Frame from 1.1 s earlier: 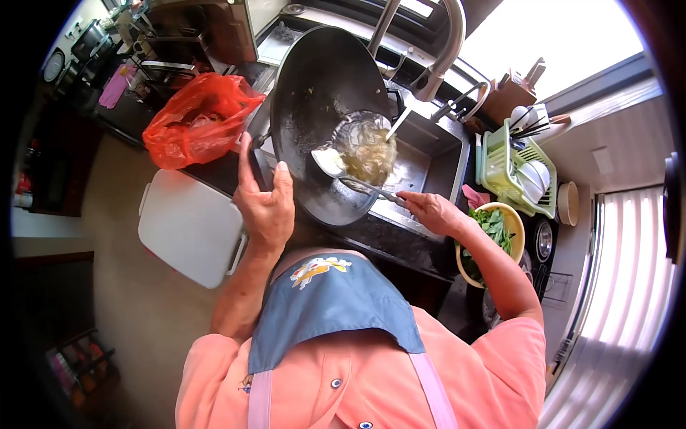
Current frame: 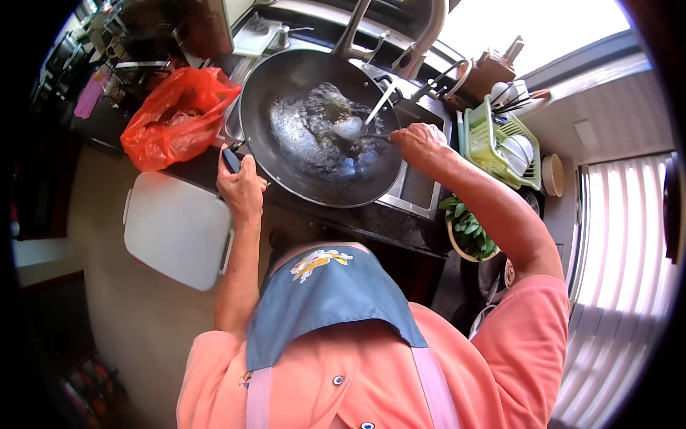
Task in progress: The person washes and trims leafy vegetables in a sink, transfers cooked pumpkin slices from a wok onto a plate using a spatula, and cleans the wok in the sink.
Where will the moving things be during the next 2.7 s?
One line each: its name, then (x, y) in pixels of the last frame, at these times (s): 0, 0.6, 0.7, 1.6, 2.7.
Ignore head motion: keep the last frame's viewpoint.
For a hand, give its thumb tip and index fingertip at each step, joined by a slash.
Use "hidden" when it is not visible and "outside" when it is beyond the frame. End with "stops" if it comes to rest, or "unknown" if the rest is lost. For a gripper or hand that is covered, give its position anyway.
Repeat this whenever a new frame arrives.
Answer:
metal spatula: (370, 135) (368, 137) (360, 121) (354, 181) (382, 156)
right hand: (406, 146)/(405, 149) (394, 151)/(393, 154) (388, 138)/(385, 140) (410, 164)/(403, 164) (424, 151)/(429, 160)

